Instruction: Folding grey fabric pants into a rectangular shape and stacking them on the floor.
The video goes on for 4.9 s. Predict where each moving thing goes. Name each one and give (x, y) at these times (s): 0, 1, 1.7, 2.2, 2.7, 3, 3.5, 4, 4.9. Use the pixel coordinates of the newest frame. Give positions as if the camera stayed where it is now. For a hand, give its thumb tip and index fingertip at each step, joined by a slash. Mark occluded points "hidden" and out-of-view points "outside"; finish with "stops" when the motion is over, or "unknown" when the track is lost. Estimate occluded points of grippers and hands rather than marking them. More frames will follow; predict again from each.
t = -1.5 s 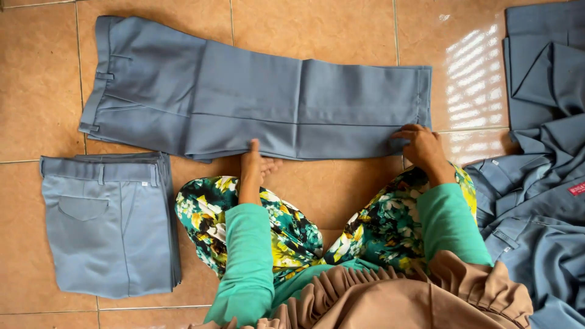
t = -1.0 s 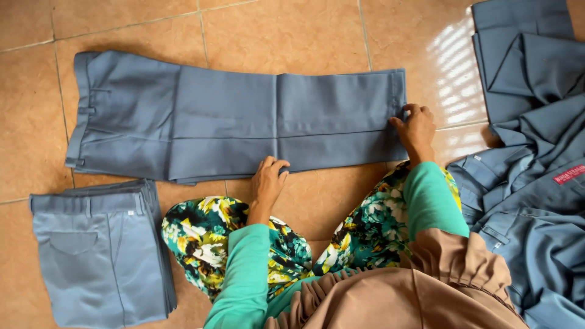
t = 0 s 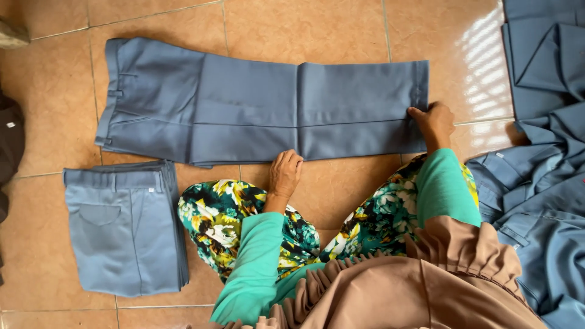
grey fabric pants: (261, 108) (263, 108) (261, 110) (280, 112) (290, 127) (305, 117) (319, 115) (316, 118) (261, 144)
left hand: (301, 163)/(300, 161) (278, 124)/(294, 120) (269, 149)/(262, 134) (294, 157)/(294, 141) (357, 174)/(360, 179) (368, 191)/(367, 187) (274, 144)/(260, 139) (276, 153)/(245, 146) (249, 149)/(229, 141)
right hand: (409, 110)/(428, 110) (307, 106)/(314, 92) (381, 131)/(394, 126) (390, 120)/(398, 124) (271, 131)/(269, 124) (317, 166)/(316, 144) (349, 159)/(341, 135) (347, 163)/(343, 135) (326, 183)/(316, 169)

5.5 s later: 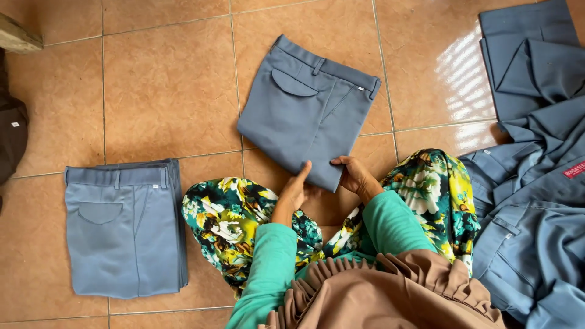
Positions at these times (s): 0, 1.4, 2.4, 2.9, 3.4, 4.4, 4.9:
grey fabric pants: (309, 111) (84, 226) (119, 236) stops
left hand: (317, 154)/(314, 169) (100, 282)/(80, 289) (147, 219)/(117, 220) (165, 204)/(137, 203) (193, 174)/(169, 168) (290, 141)/(282, 129) (441, 143)/(438, 124)
right hand: (331, 160)/(328, 157) (103, 158)/(116, 139) (161, 198)/(134, 184) (177, 199)/(153, 185) (205, 173)/(193, 151) (301, 144)/(305, 122) (455, 145)/(482, 128)

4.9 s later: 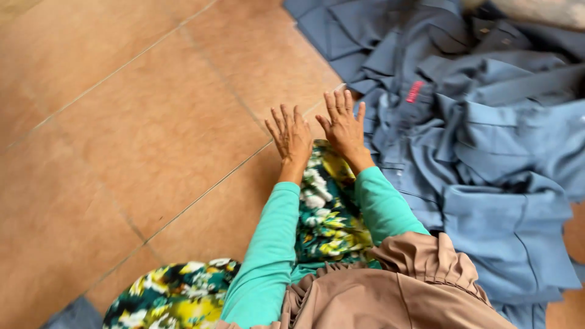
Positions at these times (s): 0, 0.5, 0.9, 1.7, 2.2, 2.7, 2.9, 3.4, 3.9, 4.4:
grey fabric pants: (521, 142) (521, 142) (488, 125) (462, 124) (438, 124) (399, 126) (376, 124) (291, 40) (237, 117) (163, 160)
left hand: (306, 122)/(295, 107) (409, 149)/(407, 129) (401, 114)/(380, 99) (337, 90)/(348, 79) (307, 94)/(321, 80) (260, 85)/(270, 79) (224, 89)/(229, 82) (111, 70)/(116, 47) (126, 221)/(131, 206) (134, 214)/(162, 233)
right hand: (317, 117)/(327, 93) (455, 127)/(481, 112) (389, 133)/(391, 119) (364, 119)/(368, 120) (379, 73)/(370, 76) (326, 118)/(335, 110) (358, 127)/(369, 110) (366, 1)/outside (270, 134)/(271, 133) (186, 196)/(191, 194)

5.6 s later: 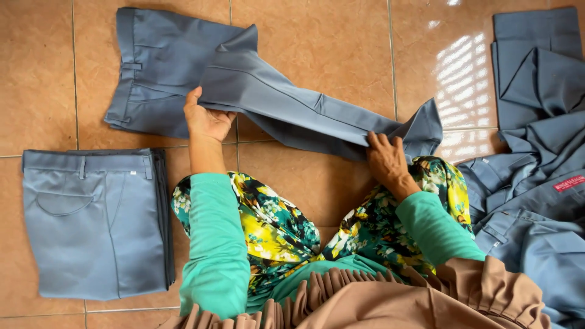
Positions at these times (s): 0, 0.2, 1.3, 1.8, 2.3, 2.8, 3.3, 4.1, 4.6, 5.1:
grey fabric pants: (256, 91) (258, 88) (270, 94) (271, 94) (266, 97) (279, 98) (334, 95) (286, 98) (312, 104) (302, 119)
left hand: (196, 84)/(215, 86) (180, 74)/(200, 75) (251, 130)/(238, 136) (222, 124)/(212, 112) (241, 140)/(221, 129) (319, 133)/(311, 119) (418, 142)/(416, 133) (284, 129)/(281, 115) (312, 167)/(312, 143) (353, 180)/(349, 182)
right hand: (372, 152)/(373, 150) (406, 120)/(402, 116) (403, 129)/(428, 118) (414, 119)/(420, 115) (396, 131)/(420, 129) (436, 119)/(431, 107) (501, 68)/(504, 33) (397, 125)/(410, 113) (426, 121)/(427, 97) (284, 127)/(296, 102)

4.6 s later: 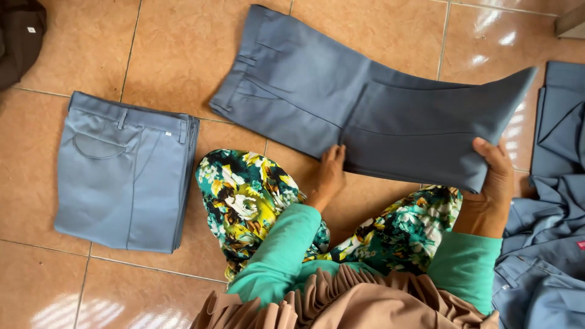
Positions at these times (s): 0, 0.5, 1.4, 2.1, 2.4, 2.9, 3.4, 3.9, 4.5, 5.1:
grey fabric pants: (356, 105) (341, 118) (365, 122) (348, 127) (290, 131) (340, 114) (342, 121) (337, 112) (122, 166) (137, 165)
left hand: (338, 168)/(343, 145) (375, 191)/(369, 192) (301, 141)/(297, 137) (309, 150)/(308, 150) (291, 139)/(287, 127) (363, 174)/(356, 198) (340, 164)/(332, 163) (290, 145)/(290, 135) (116, 232)/(108, 230) (121, 236)/(87, 239)
right hand: (475, 142)/(479, 120) (328, 120)/(343, 100) (381, 167)/(387, 143) (347, 191)/(360, 151) (331, 187)/(323, 170) (359, 166)/(354, 162) (374, 144)/(372, 145) (400, 74)/(413, 82) (176, 131)/(186, 113) (205, 130)/(208, 102)

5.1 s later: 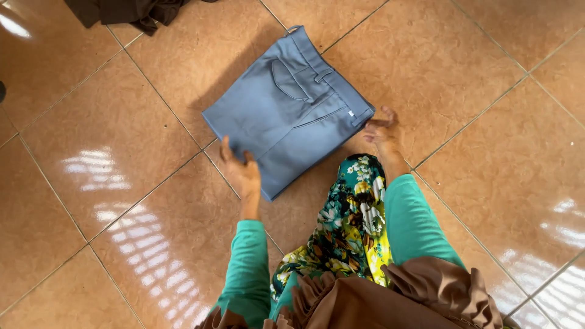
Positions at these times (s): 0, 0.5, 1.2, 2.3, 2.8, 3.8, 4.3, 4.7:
left hand: (245, 154)/(225, 138) (334, 131)/(326, 110) (403, 146)/(398, 125) (552, 318)/(568, 298) outside outside outside outside
right hand: (365, 126)/(384, 107) (342, 136)/(348, 110) (404, 159)/(424, 138) (553, 322)/outside outside outside outside outside

